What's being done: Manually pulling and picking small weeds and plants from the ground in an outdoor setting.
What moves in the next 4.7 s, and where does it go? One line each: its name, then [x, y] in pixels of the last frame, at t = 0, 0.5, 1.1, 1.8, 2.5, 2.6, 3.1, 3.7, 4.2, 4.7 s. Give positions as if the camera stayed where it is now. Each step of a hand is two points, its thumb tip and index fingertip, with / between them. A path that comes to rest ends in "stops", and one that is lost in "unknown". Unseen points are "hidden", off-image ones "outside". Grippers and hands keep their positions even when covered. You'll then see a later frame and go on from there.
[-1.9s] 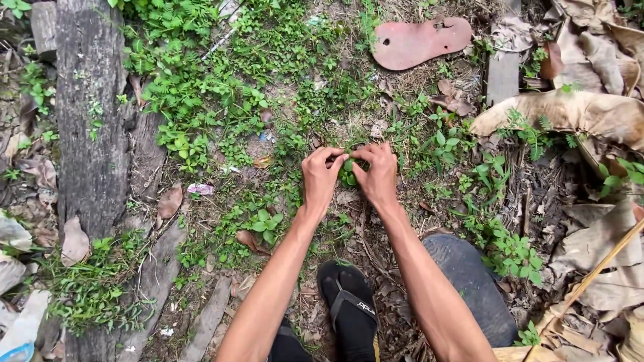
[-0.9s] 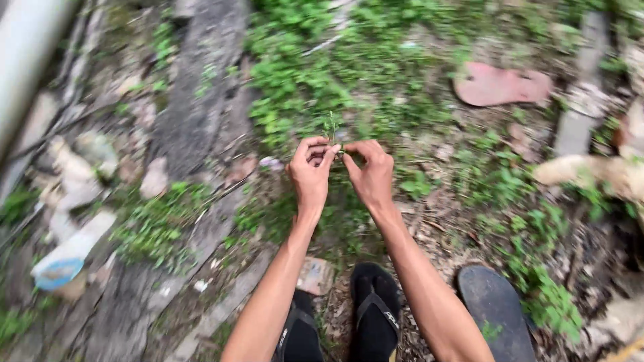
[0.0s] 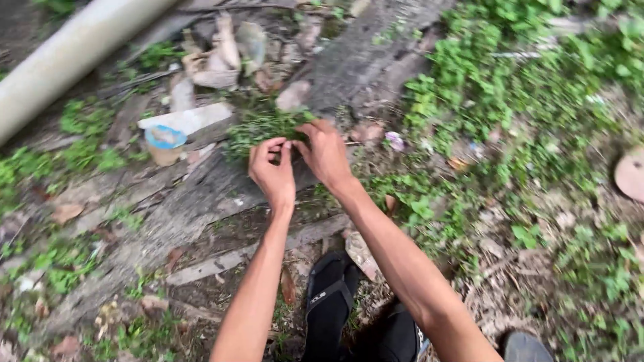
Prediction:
small thin green weed: hidden hidden hidden [481, 190] [462, 162] [429, 145] [269, 137] hidden hidden hidden
left hand: [286, 143]/[281, 139] [417, 148]/[418, 139] [484, 189]/[485, 176] [475, 188]/[474, 185] [455, 165]/[452, 161] [421, 152]/[419, 149] [266, 139]/[264, 141] [311, 130]/[309, 124] [476, 169]/[483, 154] [491, 170]/[494, 159]
right hand: [301, 144]/[300, 127] [423, 153]/[430, 137] [488, 196]/[504, 184] [483, 197]/[489, 191] [457, 175]/[463, 165] [429, 158]/[437, 157] [276, 143]/[273, 136] [321, 132]/[318, 124] [502, 175]/[508, 168] [497, 177]/[511, 164]

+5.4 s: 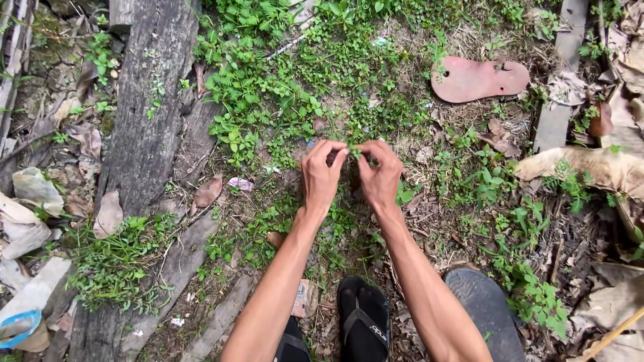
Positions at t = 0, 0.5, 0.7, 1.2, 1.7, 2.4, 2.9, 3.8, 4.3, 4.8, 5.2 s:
small green leafy weed: [353, 152] [244, 168] [162, 203] hidden hidden hidden hidden hidden hidden hidden hidden
small thin green weed: hidden hidden hidden hidden hidden hidden [346, 135] [255, 149] [119, 235] hidden hidden
left hand: [346, 152]/[344, 148] [233, 171]/[229, 169] [157, 209]/[154, 207] [108, 250]/[106, 249] [182, 199]/[179, 197] [334, 146]/[329, 133] [344, 136]/[337, 134] [254, 158]/[251, 156] [120, 238]/[124, 240] [144, 222]/[131, 218] [234, 181]/[232, 174]
right hand: [359, 153]/[356, 147] [252, 169]/[250, 160] [170, 203]/[165, 196] [130, 236]/[124, 231] [183, 192]/[182, 187] [345, 144]/[349, 127] [350, 139]/[356, 136] [263, 160]/[263, 151] [132, 240]/[126, 235] [163, 217]/[152, 206] [274, 164]/[270, 156]

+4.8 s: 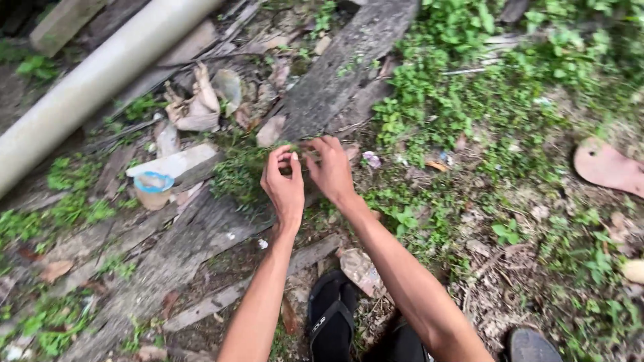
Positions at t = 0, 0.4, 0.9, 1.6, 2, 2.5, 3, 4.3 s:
small light green sprig: hidden hidden hidden [399, 140] [403, 136] [401, 133] [288, 149] hidden
left hand: [294, 155]/[287, 146] [375, 155]/[376, 149] [396, 151]/[392, 132] [390, 145]/[391, 135] [395, 141]/[396, 136] [397, 142]/[398, 136] [278, 144]/[278, 140] [400, 142]/[396, 119]
right hand: [307, 159]/[305, 145] [414, 156]/[413, 147] [410, 150]/[419, 134] [405, 148]/[409, 132] [408, 148]/[407, 142] [414, 146]/[409, 138] [295, 146]/[289, 136] [419, 136]/[425, 122]

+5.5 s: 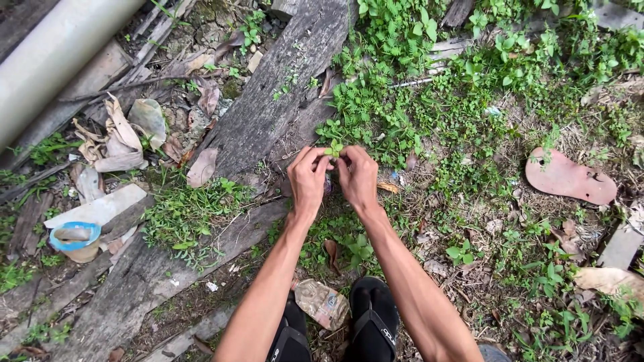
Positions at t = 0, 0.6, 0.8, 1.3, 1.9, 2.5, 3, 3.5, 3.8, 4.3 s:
yellow-green broadleaf seedling: [334, 150] [188, 183] [170, 193] hidden hidden hidden hidden hidden hidden hidden
tiny green sprout: hidden hidden hidden hidden hidden [334, 158] [307, 144] [193, 192] hidden hidden
left hand: [328, 157]/[330, 149] [190, 190]/[188, 190] [177, 204]/[174, 209] [224, 184]/[221, 181] [330, 165]/[329, 159] [330, 162]/[330, 161] [305, 150]/[302, 149] [191, 195]/[188, 198] [188, 207]/[178, 201] [282, 187]/[254, 151]
right hand: [340, 159]/[341, 156] [203, 191]/[201, 186] [191, 203]/[187, 194] [240, 178]/[239, 172] [341, 169]/[343, 154] [336, 167]/[338, 160] [312, 156]/[314, 148] [203, 195]/[199, 187] [200, 206]/[195, 198] [291, 179]/[284, 146]

